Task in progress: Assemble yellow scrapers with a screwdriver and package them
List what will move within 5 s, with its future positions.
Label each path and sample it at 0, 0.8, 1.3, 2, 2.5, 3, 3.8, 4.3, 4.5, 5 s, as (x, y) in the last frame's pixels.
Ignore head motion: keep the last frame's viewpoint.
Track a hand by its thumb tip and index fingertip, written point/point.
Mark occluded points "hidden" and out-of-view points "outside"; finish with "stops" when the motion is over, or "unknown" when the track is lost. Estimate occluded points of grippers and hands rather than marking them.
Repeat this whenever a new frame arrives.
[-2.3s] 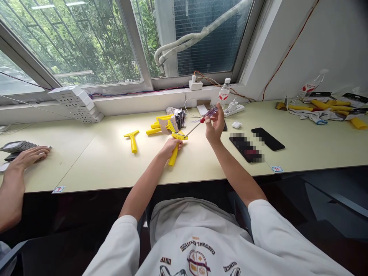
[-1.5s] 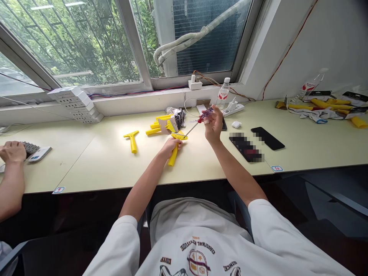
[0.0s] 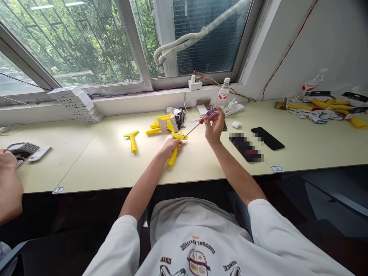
yellow T-shaped scraper: (175, 147) (175, 146) (169, 138) (160, 136) (167, 136) (169, 138) (165, 136) stops
screwdriver with red and purple handle: (201, 122) (202, 122) (200, 120) (196, 138) (196, 138) (199, 138) (195, 137) stops
left hand: (183, 142)/(181, 139) (182, 142)/(180, 139) (172, 134)/(170, 130) (169, 133)/(168, 127) (174, 135)/(173, 131) (177, 137)/(176, 133) (172, 134)/(171, 130) (172, 134)/(170, 129) stops
right hand: (206, 117)/(215, 104) (206, 116)/(216, 107) (206, 116)/(214, 116) (195, 142)/(195, 140) (196, 140)/(194, 142) (195, 140)/(198, 138) (193, 138)/(192, 139) stops

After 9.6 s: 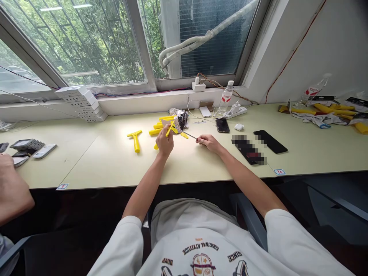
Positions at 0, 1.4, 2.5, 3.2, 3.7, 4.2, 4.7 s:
yellow T-shaped scraper: (165, 136) (168, 137) (168, 136) (165, 138) (165, 138) (173, 142) (181, 145)
screwdriver with red and purple handle: (198, 139) (201, 140) (200, 139) (199, 139) (199, 140) (208, 132) (217, 130)
left hand: (171, 130)/(171, 125) (174, 131)/(176, 126) (173, 131)/(174, 125) (172, 133)/(172, 129) (172, 137)/(173, 137) (180, 145)/(179, 142) (186, 146)/(187, 143)
right hand: (197, 141)/(198, 143) (198, 144)/(202, 141) (198, 142)/(200, 141) (199, 140)/(199, 142) (200, 142)/(203, 140) (213, 124)/(215, 123) (228, 118)/(226, 121)

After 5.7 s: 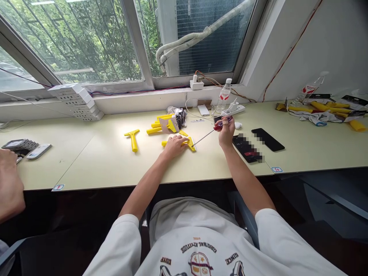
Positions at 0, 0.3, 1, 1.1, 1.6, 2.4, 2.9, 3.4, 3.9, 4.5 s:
yellow T-shaped scraper: (180, 143) (180, 142) (180, 142) (180, 142) (180, 142) (179, 143) (177, 140) (173, 137) (175, 140) (175, 144)
screwdriver with red and purple handle: (215, 129) (214, 129) (198, 124) (198, 125) (197, 125) (202, 133) (198, 135) stops
left hand: (187, 144)/(189, 141) (187, 144)/(189, 142) (187, 144)/(189, 142) (187, 144)/(189, 142) (187, 144)/(189, 141) (185, 145)/(188, 141) (183, 141)/(185, 141) (178, 137)/(179, 132) (182, 139)/(182, 136) (183, 137)/(182, 140)
right hand: (226, 116)/(223, 120) (224, 117)/(222, 120) (197, 114)/(199, 115) (196, 115)/(201, 115) (192, 113)/(201, 118) (199, 133)/(202, 135) (206, 128)/(208, 128) (207, 131)/(204, 131) (201, 138)/(200, 139) (202, 139)/(203, 140)

